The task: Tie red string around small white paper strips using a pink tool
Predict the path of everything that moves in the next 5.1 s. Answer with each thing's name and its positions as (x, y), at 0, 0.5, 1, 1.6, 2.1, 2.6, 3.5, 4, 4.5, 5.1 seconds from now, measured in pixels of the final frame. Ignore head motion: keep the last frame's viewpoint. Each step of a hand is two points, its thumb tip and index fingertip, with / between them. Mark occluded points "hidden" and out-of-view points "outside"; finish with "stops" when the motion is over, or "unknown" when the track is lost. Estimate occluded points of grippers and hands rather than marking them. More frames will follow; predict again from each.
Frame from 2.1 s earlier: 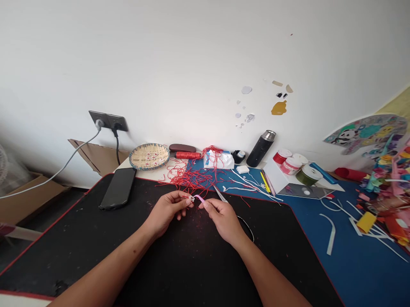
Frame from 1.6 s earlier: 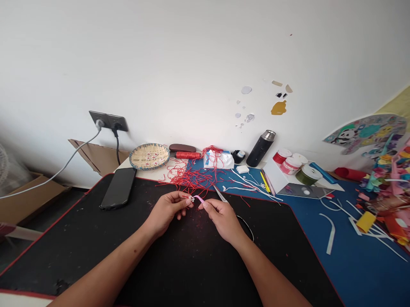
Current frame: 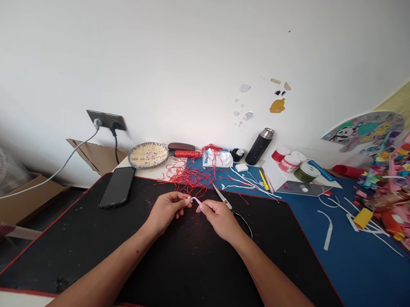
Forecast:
pink curved tweezers: (200, 203) (199, 204) (199, 203) (203, 195) (204, 196) (207, 198) stops
small white paper piece with red string: (190, 200) (190, 200) (190, 200) (190, 197) (197, 202) (197, 204) (197, 203) (197, 205) (198, 206) (199, 209)
left hand: (194, 199)/(191, 200) (193, 200)/(191, 201) (194, 200)/(191, 200) (194, 197)/(191, 198) (200, 203)/(197, 202) (202, 205)/(196, 205) (200, 204)/(195, 204) (201, 206)/(197, 206) (202, 207)/(197, 207) (203, 209)/(197, 208)

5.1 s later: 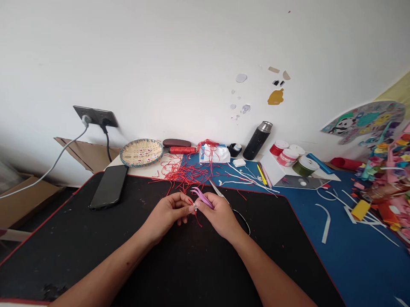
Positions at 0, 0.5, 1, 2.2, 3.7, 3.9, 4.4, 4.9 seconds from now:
small white paper piece with red string: (195, 207) (195, 205) (196, 205) (193, 201) (188, 195) stops
left hand: (199, 207)/(193, 206) (199, 206)/(193, 205) (198, 205)/(192, 203) (197, 204)/(194, 201) (191, 197)/(187, 196) stops
right hand: (196, 201)/(197, 208) (198, 201)/(198, 207) (198, 201)/(200, 207) (196, 203)/(198, 208) (198, 197)/(191, 198) (198, 198)/(191, 202) (198, 199)/(191, 205) (197, 200)/(191, 206)

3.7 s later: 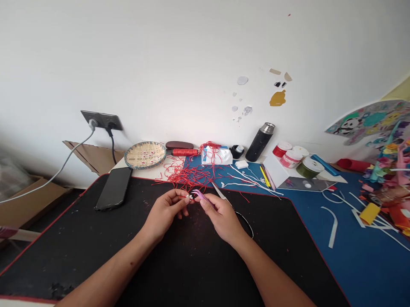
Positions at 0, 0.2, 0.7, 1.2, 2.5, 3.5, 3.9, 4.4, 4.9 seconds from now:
right hand: (200, 198)/(193, 200) (200, 200)/(193, 204) (200, 201)/(193, 207) stops

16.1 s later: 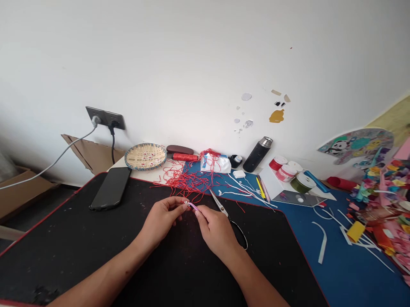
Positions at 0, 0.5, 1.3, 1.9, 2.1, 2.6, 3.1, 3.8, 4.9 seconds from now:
pink curved tweezers: (195, 208) (194, 213) (193, 223) (202, 209) (198, 196) (199, 203) (200, 206) (200, 208) (205, 202)
small white paper piece with red string: (186, 203) (186, 209) (186, 225) (185, 205) (187, 207) (190, 210) (191, 211) (193, 217) (191, 209)
left hand: (191, 205)/(191, 204) (190, 210)/(191, 209) (189, 227)/(190, 228) (189, 207)/(188, 203) (191, 207)/(187, 204) (195, 211)/(190, 209) (196, 211)/(190, 209) (197, 215)/(194, 205) (195, 209)/(192, 205)
right hand: (198, 211)/(193, 216) (198, 215)/(194, 215) (205, 224)/(200, 225) (200, 210)/(195, 214) (195, 199)/(192, 204) (193, 205)/(196, 215) (193, 209)/(194, 216) (193, 209)/(193, 216) (199, 203)/(197, 209)

